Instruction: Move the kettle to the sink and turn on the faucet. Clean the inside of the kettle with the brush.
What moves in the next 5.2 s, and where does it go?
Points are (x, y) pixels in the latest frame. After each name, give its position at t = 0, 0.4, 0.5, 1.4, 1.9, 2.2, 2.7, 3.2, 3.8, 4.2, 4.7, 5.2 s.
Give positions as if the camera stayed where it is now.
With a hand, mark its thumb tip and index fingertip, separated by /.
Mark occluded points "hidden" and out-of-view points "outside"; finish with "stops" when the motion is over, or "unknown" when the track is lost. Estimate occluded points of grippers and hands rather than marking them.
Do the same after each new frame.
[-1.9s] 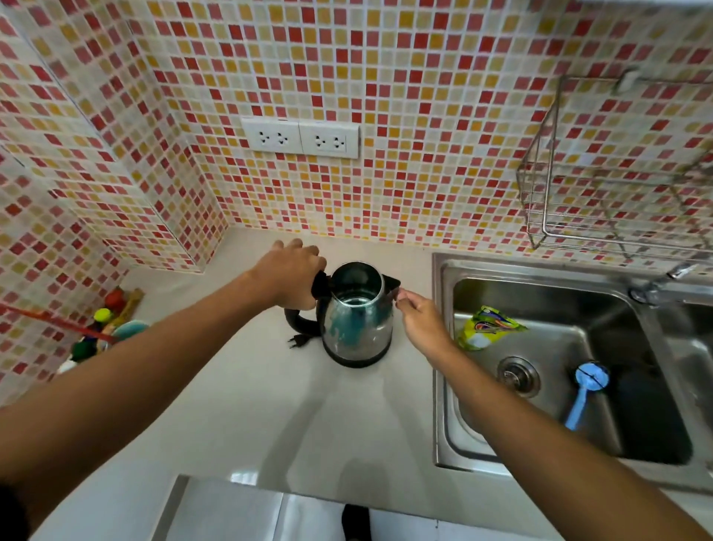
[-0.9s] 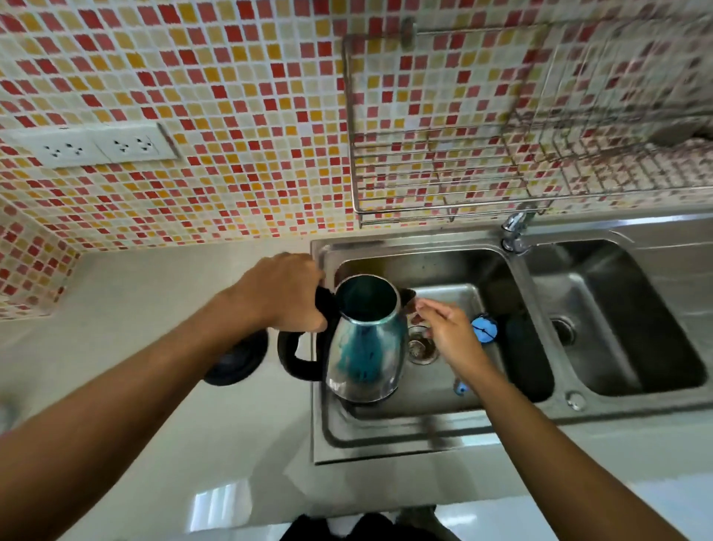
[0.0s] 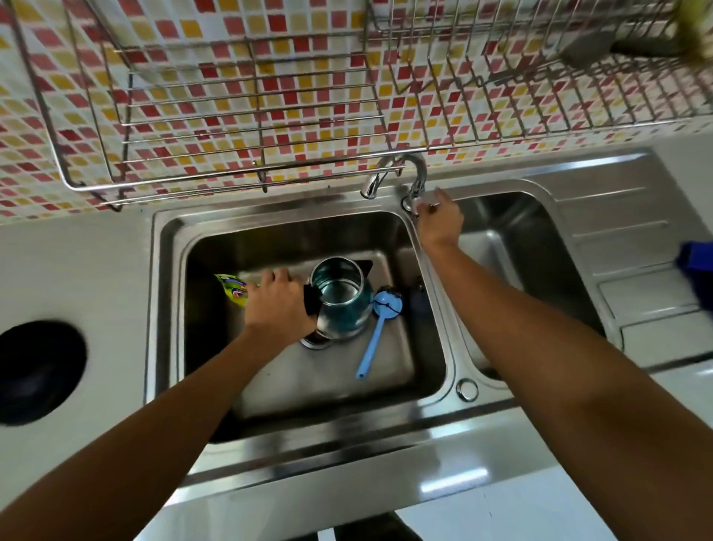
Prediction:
stainless steel electric kettle: (340, 300) (343, 297) (343, 297) (344, 298) (343, 299) (352, 300) (354, 298) (355, 295) (355, 297) (353, 296) (356, 287) (354, 287)
blue dish brush: (378, 328) (378, 328) (378, 328) (381, 309) (408, 270) (384, 284) hidden hidden hidden (356, 284) (358, 268) (366, 269)
left hand: (315, 308)/(294, 289) (319, 310)/(297, 295) (319, 311)/(297, 296) (319, 312)/(300, 291) (325, 320)/(294, 288) (334, 315)/(312, 286) (337, 313)/(322, 292) (335, 315)/(320, 295) (338, 317)/(324, 292) (337, 316)/(323, 290) (346, 306)/(329, 281) (346, 305)/(330, 279)
right hand: (421, 205)/(433, 196) (410, 205)/(413, 197) (412, 211)/(422, 204) (367, 341)/(375, 328) (428, 301)/(427, 277) (411, 292)/(400, 274) (367, 286)/(359, 277) (365, 283)/(364, 280) (366, 281)/(366, 278) (366, 282)/(358, 287) (365, 272)/(360, 265) (359, 269)/(369, 259)

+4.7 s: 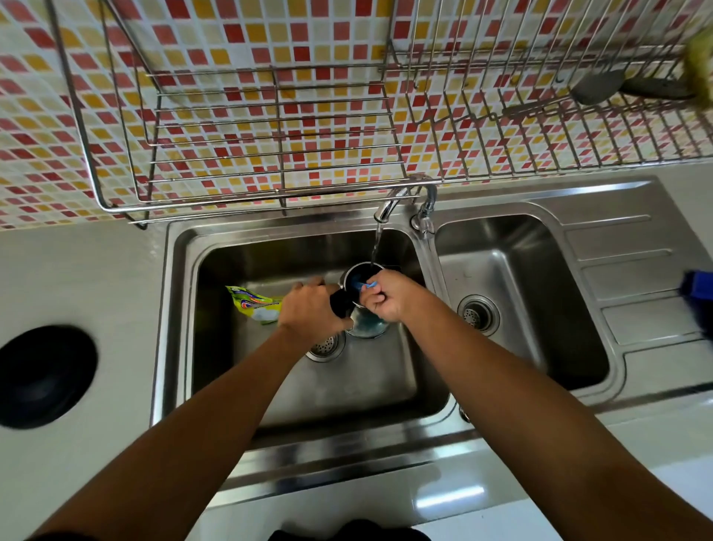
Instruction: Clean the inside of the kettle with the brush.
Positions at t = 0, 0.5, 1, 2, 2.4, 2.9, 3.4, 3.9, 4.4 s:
right hand: (373, 290)/(369, 283) (368, 288)/(377, 278) (382, 291)/(380, 286) (372, 292)/(369, 287) (376, 298)/(377, 299) (378, 293)/(380, 298) (373, 298)/(372, 303) (378, 296)/(375, 299) (378, 289)/(377, 290)

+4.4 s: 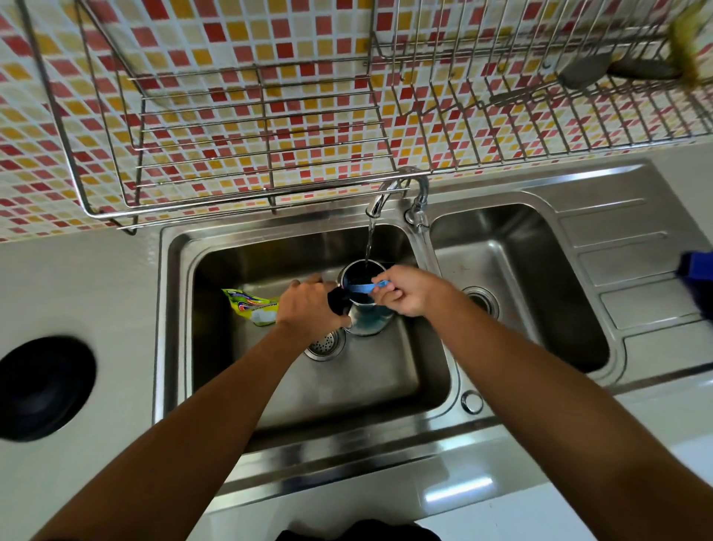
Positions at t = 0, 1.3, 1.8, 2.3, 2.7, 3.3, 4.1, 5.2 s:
right hand: (374, 285)/(373, 286) (358, 292)/(362, 283) (367, 288)/(367, 283) (362, 294)/(365, 293) (396, 231)/(410, 247) (403, 225)/(410, 254) (375, 285)/(374, 282) (365, 290)/(366, 287)

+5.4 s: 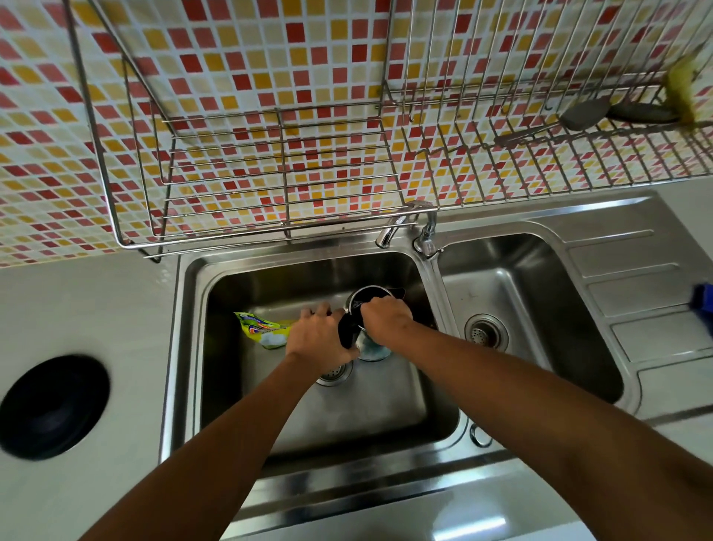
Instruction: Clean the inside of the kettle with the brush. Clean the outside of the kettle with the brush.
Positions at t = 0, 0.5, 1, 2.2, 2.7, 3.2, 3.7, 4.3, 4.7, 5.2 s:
stainless steel electric kettle: (369, 328) (370, 327) (360, 326) (354, 315) (352, 313) (356, 313) (350, 312) (354, 310) stops
blue dish brush: hidden (391, 320) (415, 336) (402, 344) (379, 335) (362, 330) (385, 332) (393, 340) (404, 345) (367, 348)
left hand: (358, 349)/(338, 319) (356, 351)/(337, 325) (338, 357)/(336, 343) (339, 341)/(332, 344) (339, 331)/(326, 335) (334, 332)/(322, 335) (332, 331)/(320, 336) (343, 334)/(330, 339) (345, 340)/(334, 344) (333, 352)/(329, 353)
right hand: (373, 319)/(370, 314) (420, 318)/(410, 320) (421, 362)/(423, 341) (397, 379)/(409, 352) (371, 378)/(380, 346) (368, 371)/(372, 340) (392, 364)/(397, 345) (383, 372)/(389, 347) (393, 374)/(398, 351) (375, 381)/(377, 354)

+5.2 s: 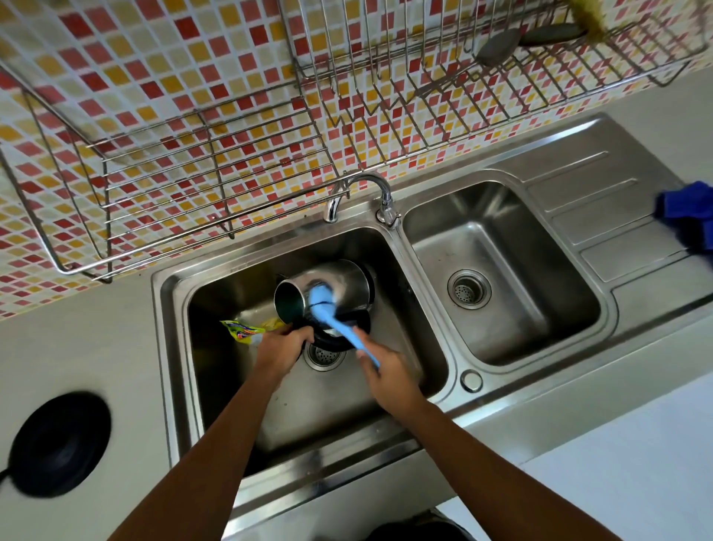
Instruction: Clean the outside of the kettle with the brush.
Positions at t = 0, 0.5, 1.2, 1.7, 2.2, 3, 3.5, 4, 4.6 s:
stainless steel electric kettle: (329, 296) (333, 298) (333, 307) (329, 315) (333, 321) (339, 327) (329, 324) (329, 321) (337, 318)
blue dish brush: (339, 323) (334, 319) (352, 301) (345, 302) (373, 294) (377, 297) (350, 293) (363, 304) (383, 308)
left hand: (313, 336)/(311, 338) (313, 338)/(310, 333) (313, 357)/(295, 326) (298, 376)/(286, 336) (297, 378)/(286, 340) (301, 372)/(296, 333) (288, 374)/(282, 333) (293, 370)/(286, 328) (304, 360)/(297, 321)
right hand: (359, 354)/(357, 329) (364, 341)/(360, 316) (377, 324)/(373, 306) (376, 321)/(372, 303) (387, 314)/(387, 298) (388, 317)/(389, 305) (369, 316)/(369, 303) (378, 326)/(378, 310) (394, 330)/(396, 316)

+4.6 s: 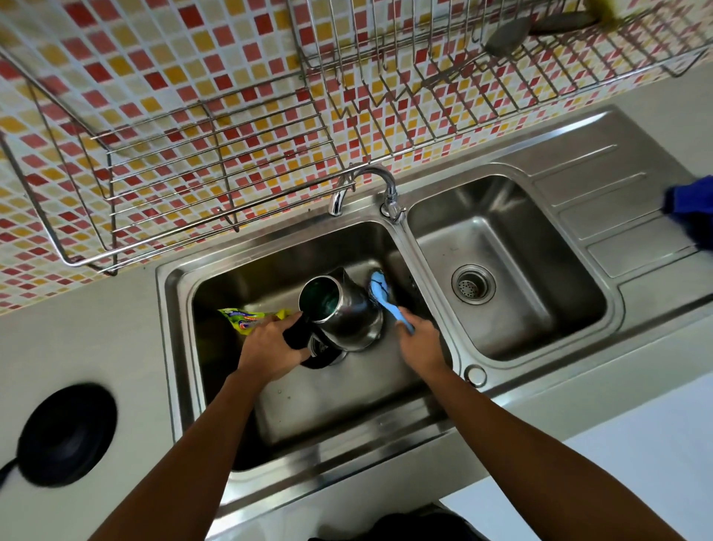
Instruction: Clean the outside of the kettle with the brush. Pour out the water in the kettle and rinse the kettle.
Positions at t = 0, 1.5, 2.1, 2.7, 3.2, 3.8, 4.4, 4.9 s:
stainless steel electric kettle: (341, 312) (343, 323) (321, 335) (273, 392) (240, 384) (247, 367) (284, 344) (329, 316)
blue dish brush: (387, 302) (368, 318) (357, 364) stops
left hand: (308, 354)/(301, 315) (264, 365)/(269, 353) (304, 362)/(298, 354) (278, 338)/(267, 345) (266, 324)/(247, 325) (294, 306)/(269, 295) (331, 297)/(307, 287) (312, 329)/(298, 322)
right hand: (398, 324)/(400, 311) (365, 354)/(369, 313) (307, 333)/(306, 306) (326, 303)/(319, 291) (317, 304)/(315, 294) (336, 303)/(331, 296) (369, 287)/(363, 282) (354, 275)/(349, 261)

